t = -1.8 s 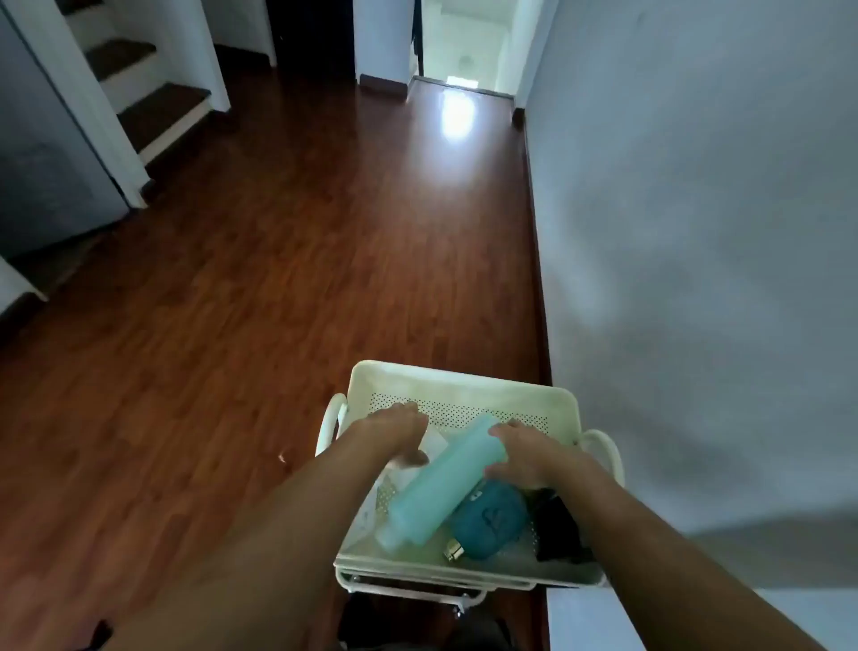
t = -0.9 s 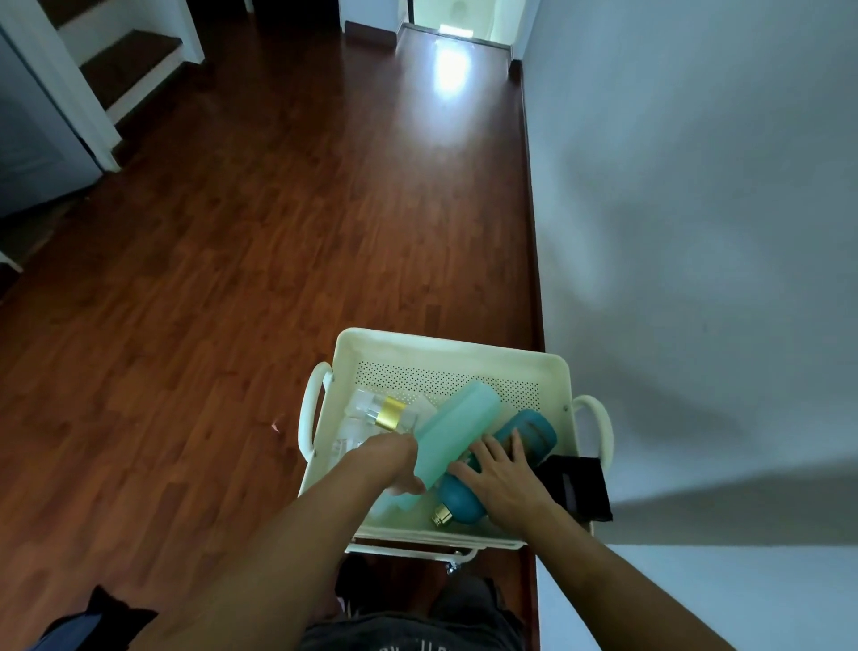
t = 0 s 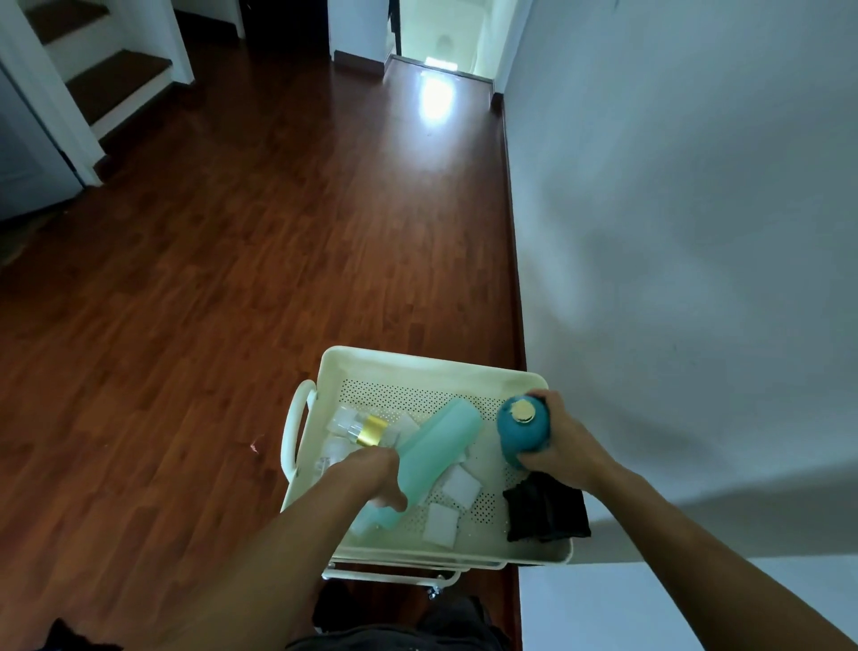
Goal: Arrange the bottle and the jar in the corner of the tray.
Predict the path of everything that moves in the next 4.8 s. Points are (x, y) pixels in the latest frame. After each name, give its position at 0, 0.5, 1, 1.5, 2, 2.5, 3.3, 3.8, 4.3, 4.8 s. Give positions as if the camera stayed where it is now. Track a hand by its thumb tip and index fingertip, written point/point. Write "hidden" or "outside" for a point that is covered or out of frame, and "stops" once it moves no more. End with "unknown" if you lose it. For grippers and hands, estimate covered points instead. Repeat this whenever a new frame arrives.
pale mint green bottle: (428, 458) (433, 459) (432, 460) (453, 410) (493, 391) (505, 393) (483, 385) (479, 371) stops
teal bottle with gold cap: (523, 430) (535, 429) (533, 431) (535, 433) (537, 431) (540, 431) (539, 441) (542, 427) stops
left hand: (404, 509)/(384, 487) (412, 522)/(389, 480) (414, 528)/(389, 479) (445, 428)/(417, 386) (503, 387)/(507, 336) (516, 400)/(528, 333) (495, 398)/(504, 312) (374, 364)/(389, 359) (343, 441)/(340, 427) (340, 471)/(321, 424)
right hand: (517, 462)/(526, 398) (526, 430)/(554, 386) (525, 430)/(553, 392) (525, 432)/(554, 394) (524, 430)/(557, 393) (527, 431)/(564, 397) (540, 426)/(558, 388) (469, 425)/(477, 428) (410, 435)/(407, 434) (363, 441)/(365, 408)

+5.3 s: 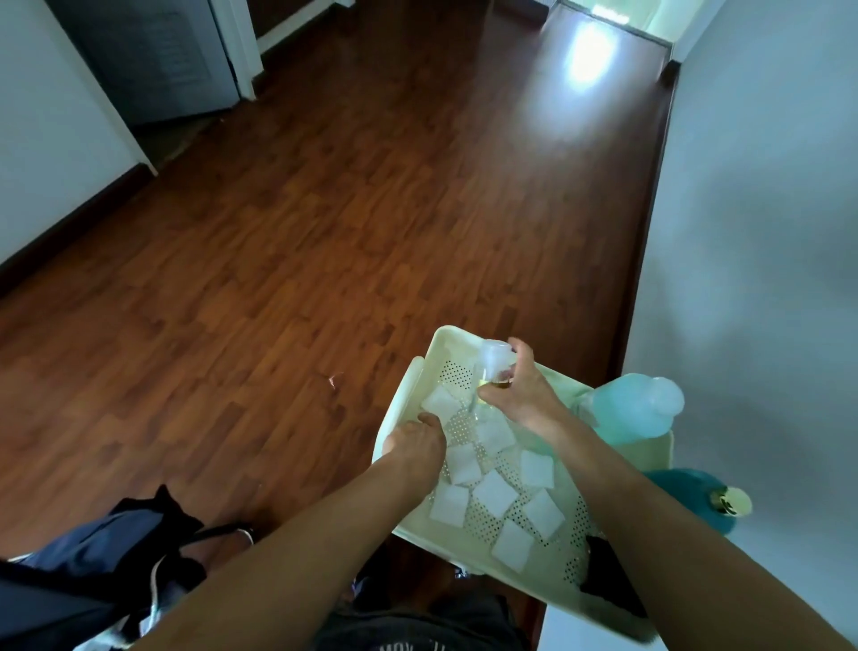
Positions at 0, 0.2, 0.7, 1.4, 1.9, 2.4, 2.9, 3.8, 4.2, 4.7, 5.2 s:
pale mint green bottle: (627, 409) (627, 409) (627, 409) (627, 409) (627, 409) (627, 409) (627, 409) (620, 420) (616, 420) (603, 413) (615, 399)
teal bottle with gold cap: (694, 499) (694, 499) (694, 499) (694, 499) (694, 499) (694, 499) (694, 499) (685, 513) (680, 468) (677, 443) (673, 440)
small clear jar with gold band: (495, 370) (502, 371) (510, 390) stops
small clear jar with white lid: hidden hidden hidden (480, 380) (483, 358) (489, 360) (496, 365) (511, 376) stops
left hand: (425, 460)/(418, 402) (424, 448)/(417, 402) (427, 456)/(423, 406) (483, 399)/(471, 349) (484, 380)/(487, 340) (494, 390)/(496, 338) (586, 382)/(576, 377) (659, 450)/(658, 383) (654, 450)/(662, 386) (648, 454)/(644, 375) (659, 435)/(661, 370)
right hand: (479, 389)/(507, 340) (484, 394)/(506, 348) (516, 408)/(520, 369) (518, 421)/(544, 371) (516, 458)/(554, 411) (538, 472)/(550, 440) (641, 498)/(636, 506) (682, 536)/(730, 496) (691, 483)/(732, 445) (693, 454)/(735, 419) (700, 457)/(740, 417)

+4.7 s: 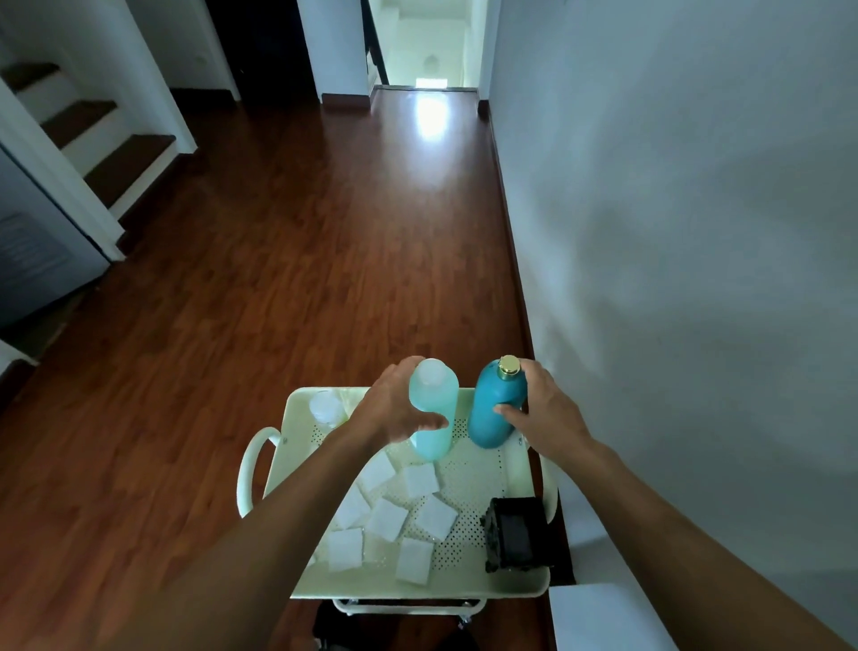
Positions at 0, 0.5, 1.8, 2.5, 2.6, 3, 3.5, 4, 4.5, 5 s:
pale mint green bottle: (433, 405) (447, 388) (455, 384) stops
small clear jar with gold band: (391, 425) (391, 425) (391, 425) (381, 428) (380, 427) (389, 414) (413, 418) (413, 413) stops
small clear jar with white lid: (326, 409) (326, 409) (349, 403) (323, 406) (324, 404) (325, 405) (326, 404) (332, 402) (377, 405) (381, 408)
left hand: (449, 423)/(429, 361) (460, 404)/(443, 351) (359, 386)/(353, 366) (326, 411)/(326, 384) (325, 412)/(325, 385) (325, 411)/(324, 384) (325, 414)/(321, 383) (331, 415)/(322, 388) (379, 420)/(368, 392) (370, 437)/(358, 419)
right hand: (497, 407)/(515, 365) (505, 406)/(520, 361) (431, 438)/(426, 427) (355, 429)/(349, 404) (356, 428)/(351, 405) (368, 408)/(362, 392) (406, 396)/(403, 384) (395, 424)/(384, 418) (416, 484)/(414, 467) (422, 496)/(427, 486)

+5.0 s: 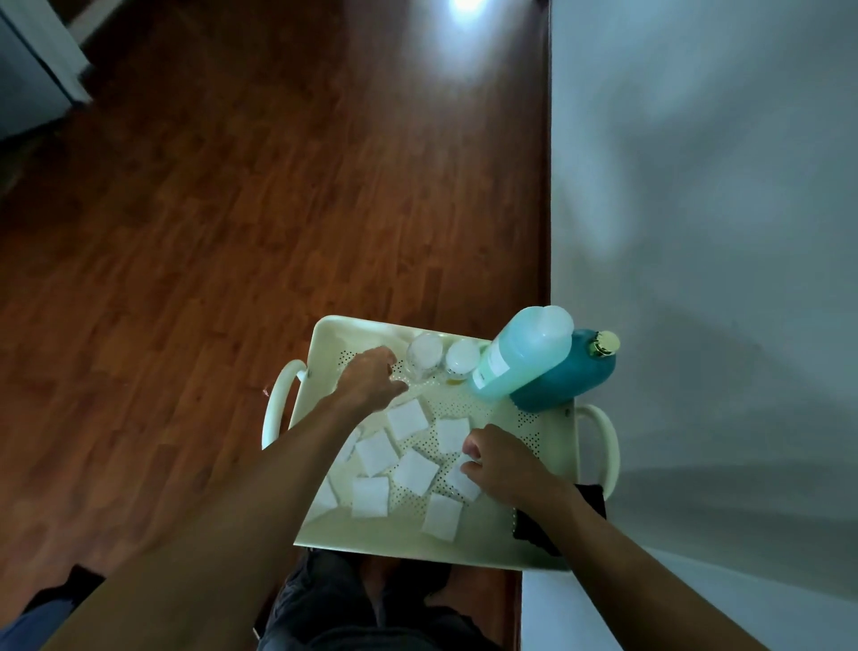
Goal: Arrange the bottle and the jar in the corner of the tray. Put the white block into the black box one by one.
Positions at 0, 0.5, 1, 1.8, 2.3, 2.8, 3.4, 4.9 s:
white square block: (463, 479) (464, 477) (460, 474) (548, 452) (581, 513) hidden hidden hidden
white square block: (406, 419) (412, 423) (410, 419) (473, 428) (516, 449) (513, 449) (525, 445) (557, 510)
left hand: (409, 386)/(395, 361) (402, 403)/(396, 404) (399, 401)/(395, 404) (469, 425)/(464, 422) (519, 449)/(514, 449) (516, 448)/(511, 448) (531, 444)/(524, 442) (581, 498)/(581, 501)
right hand: (462, 458)/(466, 446) (470, 453)/(482, 447) (468, 449)/(474, 445) (576, 451)/(581, 463) (611, 516)/(621, 537) (579, 504)/(575, 518) (582, 529)/(573, 539) (613, 525)/(605, 520)

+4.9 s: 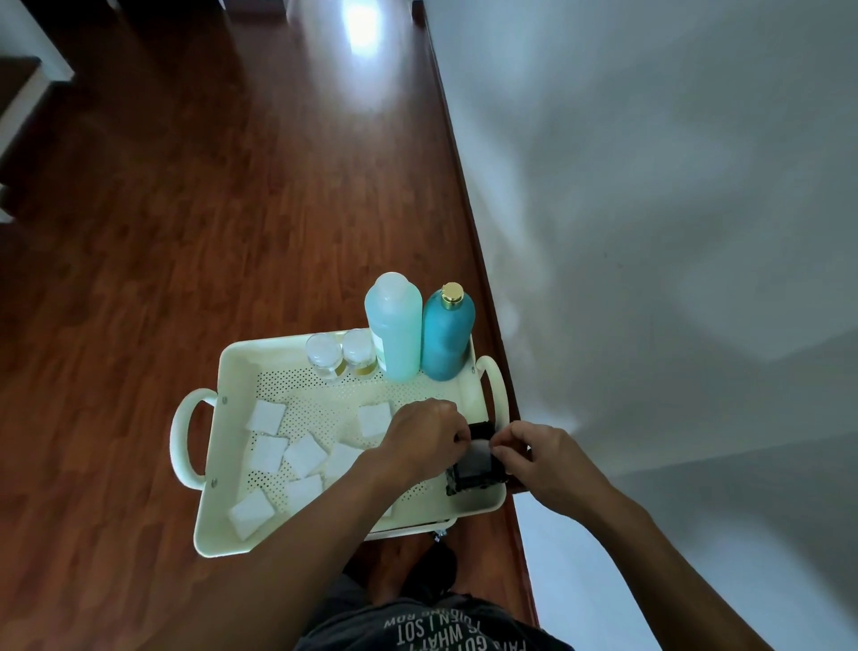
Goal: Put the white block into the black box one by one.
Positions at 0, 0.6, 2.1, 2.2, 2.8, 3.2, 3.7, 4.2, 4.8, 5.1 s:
white square block: (377, 496) (377, 496) (377, 496) (377, 496) (374, 497) (374, 462) (440, 423) (495, 442) (469, 452) (466, 452)
white square block: (342, 462) (342, 462) (342, 462) (342, 462) (348, 469) (348, 455) (389, 438) (430, 431) (430, 428) (434, 421)
left hand: (468, 433)/(473, 437) (445, 412)/(448, 412) (330, 444)/(333, 435) (335, 443)/(340, 434) (335, 442)/(342, 446) (331, 436)/(334, 440) (369, 423)/(371, 429) (412, 416)/(412, 422) (412, 414)/(411, 420) (415, 406)/(415, 412)
right hand: (496, 447)/(489, 445) (494, 463)/(474, 459) (375, 478)/(382, 468) (375, 478)/(383, 469) (375, 473)/(382, 471) (382, 438)/(387, 442) (455, 414)/(461, 417) (512, 436)/(516, 443) (487, 445)/(481, 451) (477, 458)/(473, 463)

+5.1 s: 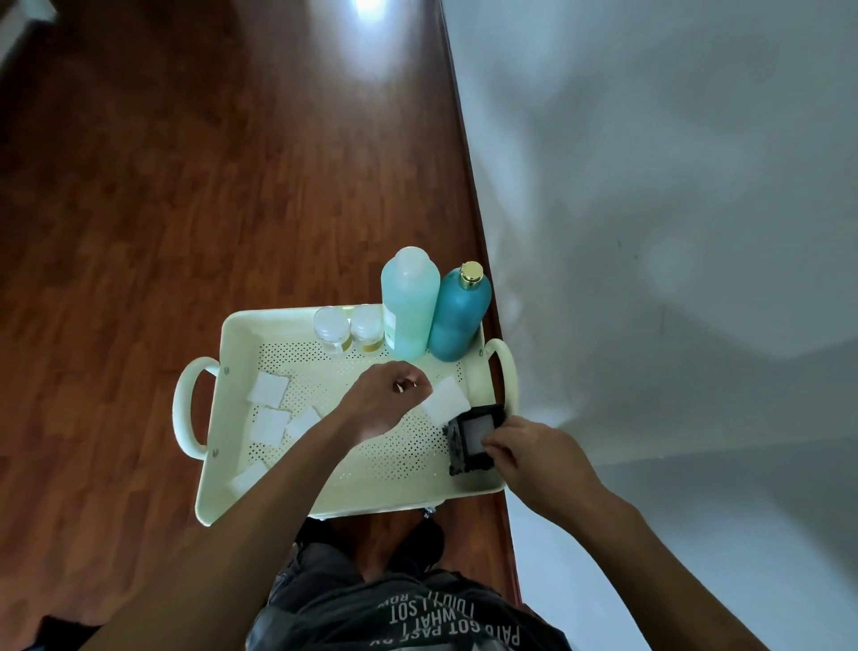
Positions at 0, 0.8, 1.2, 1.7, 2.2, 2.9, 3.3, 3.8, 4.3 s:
white square block: (445, 401) (485, 421) (489, 441) (484, 435) hidden hidden hidden hidden hidden
white square block: (307, 470) (307, 470) (307, 470) (307, 470) (307, 470) (307, 470) (307, 470) (306, 471) (317, 455)
left hand: (428, 386)/(427, 391) (473, 399)/(471, 404) (480, 418)/(481, 423) (475, 414)/(479, 409) (413, 403)/(413, 401) (302, 413)/(301, 420) (296, 446)/(291, 441) (296, 451)/(297, 452) (306, 442)/(304, 444)
right hand: (490, 440)/(484, 445) (526, 428)/(515, 428) (523, 439)/(512, 437) (505, 440)/(491, 433) (489, 442)/(471, 452) (381, 398)/(390, 404) (381, 400)/(389, 398) (388, 390)/(404, 390) (388, 383)/(396, 383)

